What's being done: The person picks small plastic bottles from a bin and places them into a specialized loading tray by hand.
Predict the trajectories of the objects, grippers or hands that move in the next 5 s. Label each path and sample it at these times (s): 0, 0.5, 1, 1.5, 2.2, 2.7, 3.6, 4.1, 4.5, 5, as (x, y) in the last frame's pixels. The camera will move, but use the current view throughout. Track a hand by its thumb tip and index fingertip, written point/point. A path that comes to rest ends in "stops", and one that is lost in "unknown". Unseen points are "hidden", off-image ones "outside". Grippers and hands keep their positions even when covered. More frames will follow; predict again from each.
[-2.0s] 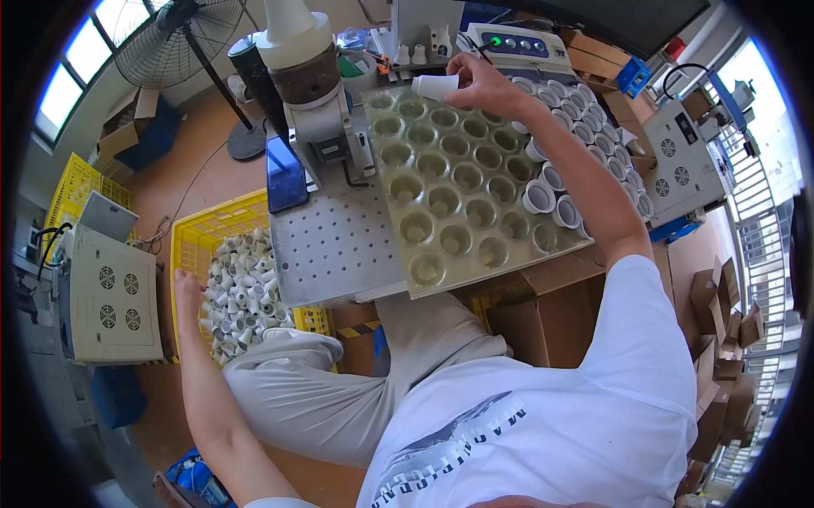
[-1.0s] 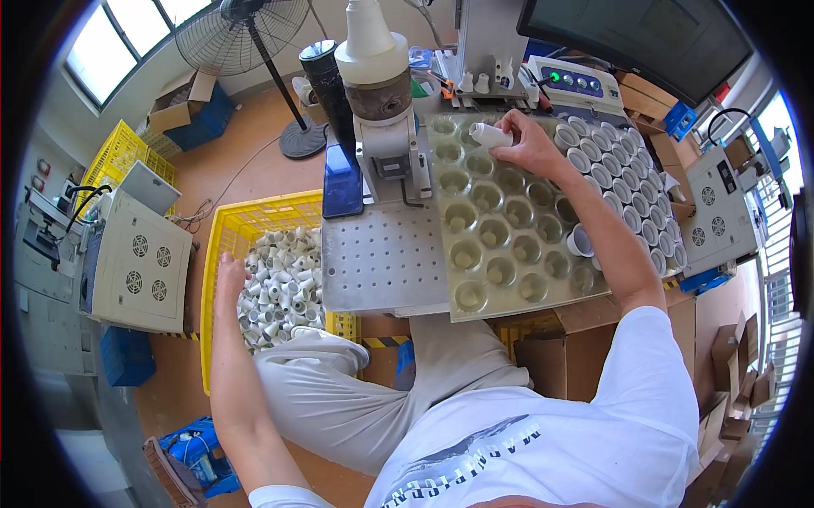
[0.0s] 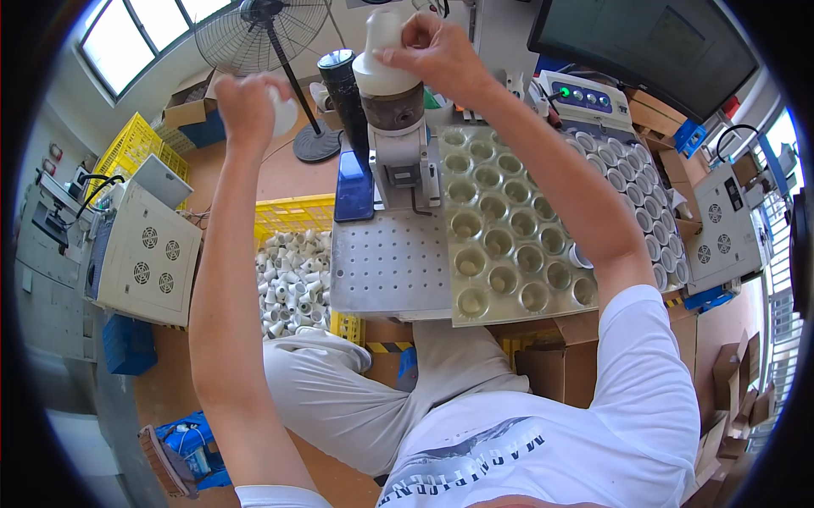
small white plastic bottle: hidden (572, 152) (571, 149) (514, 126) (517, 127) (504, 79) (382, 39) stops
small white plastic bottle: hidden hidden hidden hidden hidden hidden (585, 143) (533, 119) (507, 130) (509, 131)
left hand: (268, 84)/(283, 96) (236, 260)/(234, 259) (240, 252)/(240, 254) (249, 261)/(248, 260) (251, 262)/(252, 263) (333, 44)/(344, 49) (243, 253)/(241, 251) (243, 262)/(243, 260) (250, 272)/(251, 273) (252, 273)/(252, 273)
right hand: (385, 47)/(410, 45) (568, 130)/(573, 109) (570, 155)/(568, 132) (519, 140)/(529, 123) (523, 139)/(532, 124) (506, 93)/(522, 89) (584, 151)/(590, 132) (545, 124)/(544, 105) (505, 141)/(516, 124) (510, 143)/(524, 129)

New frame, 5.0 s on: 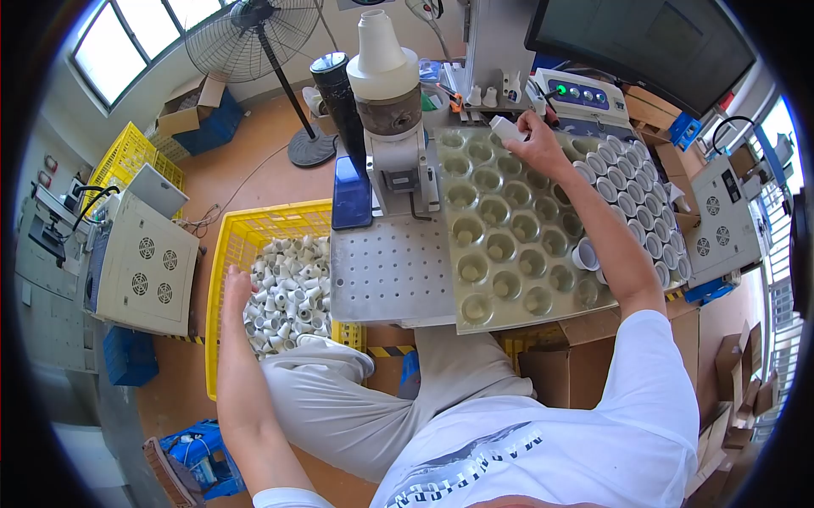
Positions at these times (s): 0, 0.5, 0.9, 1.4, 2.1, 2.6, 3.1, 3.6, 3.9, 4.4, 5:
small white plastic bottle: (507, 131) (508, 130) (480, 44) (376, 41) (376, 41) (376, 41) (376, 41) (376, 41) (391, 40) (246, 278) hidden
small white plastic bottle: hidden hidden hidden hidden (575, 154) (527, 129) (530, 130) (522, 132) (448, 6) (376, 41) (376, 41)
left hand: (251, 283)/(250, 283) (253, 233)/(254, 230) (329, 19)/(346, 34) (232, 218)/(230, 221) (248, 256)/(246, 256) (254, 265)/(256, 264) (258, 269)/(261, 273) (264, 175)/(259, 172) (365, 10)/(384, 29) (229, 250)/(224, 250) (245, 265)/(246, 266)
right hand: (509, 143)/(523, 130) (509, 143)/(524, 130) (481, 46)/(500, 53) (414, 64)/(423, 61) (578, 160)/(576, 135) (529, 142)/(542, 129) (528, 143)/(545, 132) (523, 138)/(541, 129) (446, 9)/(474, 22) (487, 99)/(494, 87) (588, 150)/(586, 129)

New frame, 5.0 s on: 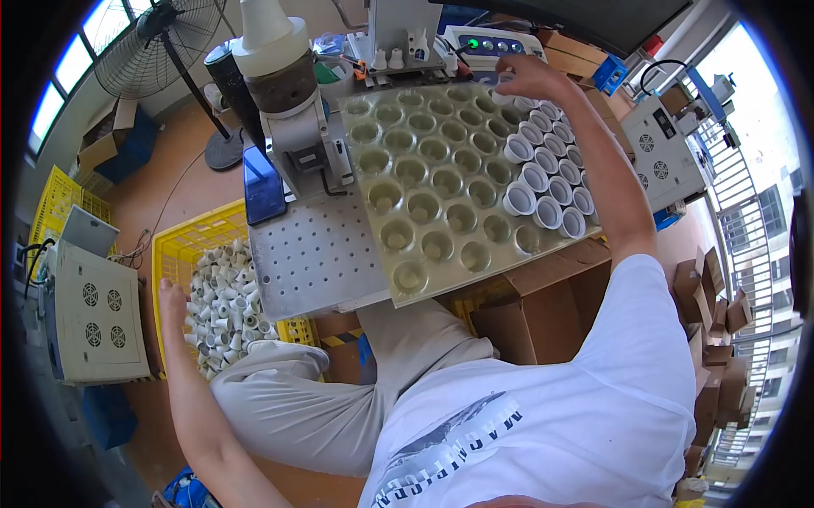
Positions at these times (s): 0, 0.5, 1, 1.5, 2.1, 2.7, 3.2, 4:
small white plastic bottle: (504, 93) (440, 82) (441, 83) (431, 86) (268, 18) stops
small white plastic bottle: (518, 149) hidden hidden hidden hidden (515, 150) (444, 84) (443, 94)
left hand: (176, 285)/(177, 286) (184, 293)/(187, 295) (184, 294)/(181, 288) (172, 137)/(177, 136) (142, 220)/(144, 222) (178, 280)/(178, 279) (190, 297)/(189, 298) (187, 299)/(187, 296)
right hand: (506, 95)/(502, 75) (438, 94)/(456, 86) (440, 94)/(458, 87) (432, 90)/(450, 81) (264, 39)/(287, 33) (517, 162)/(509, 136) (448, 96)/(458, 83) (445, 106)/(460, 94)

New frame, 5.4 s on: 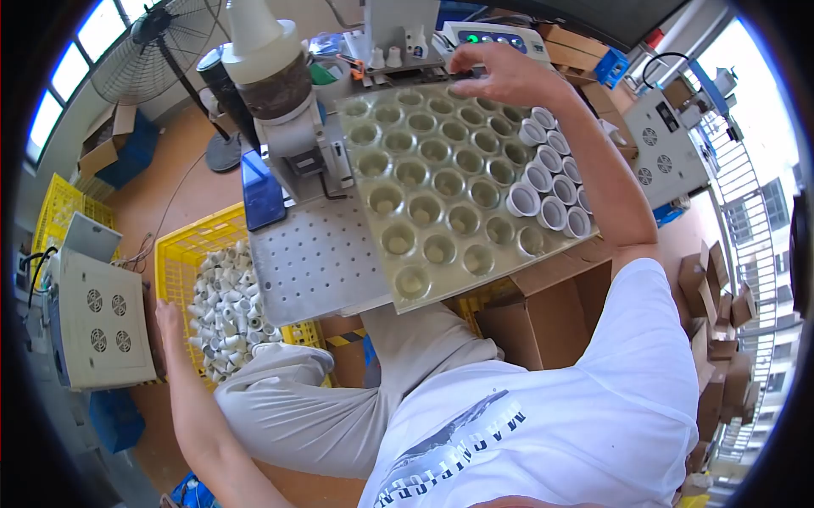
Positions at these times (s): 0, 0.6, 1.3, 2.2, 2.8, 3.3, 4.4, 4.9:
small white plastic bottle: (252, 23) (252, 23) (252, 23) (252, 23) (152, 244) hidden hidden hidden
small white plastic bottle: (532, 132) (496, 85) (455, 84) (449, 85) (251, 20) stops
small white plastic bottle: (523, 199) (523, 199) (523, 199) (523, 199) (523, 199) (523, 203) (446, 84) (447, 87)
left hand: (169, 302)/(165, 301) (173, 297)/(173, 299) (189, 306)/(189, 304) (144, 172)/(148, 175) (132, 223)/(137, 225) (167, 279)/(163, 281) (181, 303)/(180, 300) (187, 309)/(183, 301)
right hand: (461, 87)/(460, 66) (507, 93)/(505, 68) (455, 97)/(474, 85) (453, 98)/(469, 84) (247, 48)/(273, 32) (528, 223)/(507, 188) (446, 98)/(465, 88) (446, 102)/(465, 91)

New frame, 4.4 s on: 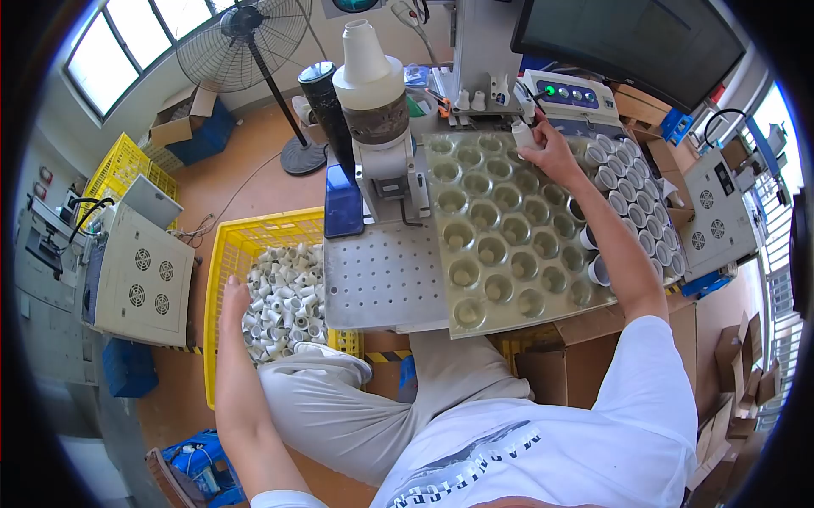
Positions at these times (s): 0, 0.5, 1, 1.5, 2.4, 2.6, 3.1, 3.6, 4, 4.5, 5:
small white plastic bottle: (362, 50) (362, 50) (362, 50) (240, 166) hidden hidden hidden hidden hidden hidden hidden
small white plastic bottle: (524, 136) (524, 139) (516, 135) (362, 45) (360, 50) (360, 50) (360, 50) (360, 50) (360, 50) (240, 176) hidden
small white plastic bottle: hidden hidden hidden hidden (587, 194) (536, 138) (533, 148) (535, 150) (531, 148) (362, 45) (362, 51)
left hand: (240, 286)/(240, 283) (244, 292)/(241, 285) (249, 172)/(253, 175) (227, 141)/(239, 150) (235, 281)/(235, 280) (235, 288)/(236, 288) (241, 289)/(241, 287) (242, 294)/(239, 287) (254, 147)/(248, 142) (224, 155)/(233, 166) (230, 268)/(227, 266)
right hand: (523, 150)/(540, 142) (522, 153)/(540, 145) (518, 146)/(535, 136) (357, 76)/(384, 71) (592, 202)/(587, 178) (543, 152)/(549, 139) (533, 162)/(551, 153) (535, 164)/(552, 154) (534, 157)/(550, 148) (359, 71)/(381, 64) (587, 201)/(582, 173)

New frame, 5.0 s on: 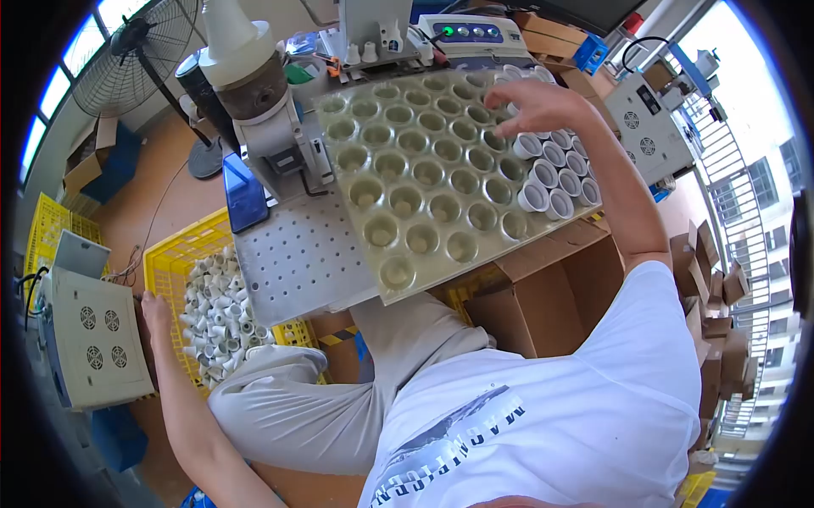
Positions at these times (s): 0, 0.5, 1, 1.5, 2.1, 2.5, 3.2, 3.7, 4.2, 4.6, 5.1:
small white plastic bottle: (228, 24) (228, 24) (228, 24) (228, 24) (228, 24) (174, 80) hidden hidden hidden hidden hidden
small white plastic bottle: (528, 145) (461, 85) (414, 87) (413, 88) (415, 88) outside (227, 23) stops
small white plastic bottle: (533, 197) (533, 197) (533, 197) (533, 197) (533, 197) (533, 198) (532, 199) (428, 81) (421, 95) stops
left hand: (158, 296)/(155, 295) (173, 314)/(171, 311) (179, 317)/(177, 313) (173, 311)/(171, 309) (140, 189)/(151, 188) (157, 50)/(174, 60) (170, 288)/(169, 288) (172, 307)/(172, 306) (178, 311)/(175, 304) (187, 318)/(186, 319) (171, 288)/(169, 287)
right hand: (502, 127)/(491, 100) (483, 102)/(477, 78) (417, 102)/(430, 82) (416, 102)/(431, 84) (415, 101)/(432, 85) outside (537, 220)/(514, 187) (440, 100)/(440, 79) (424, 112)/(438, 93) stops

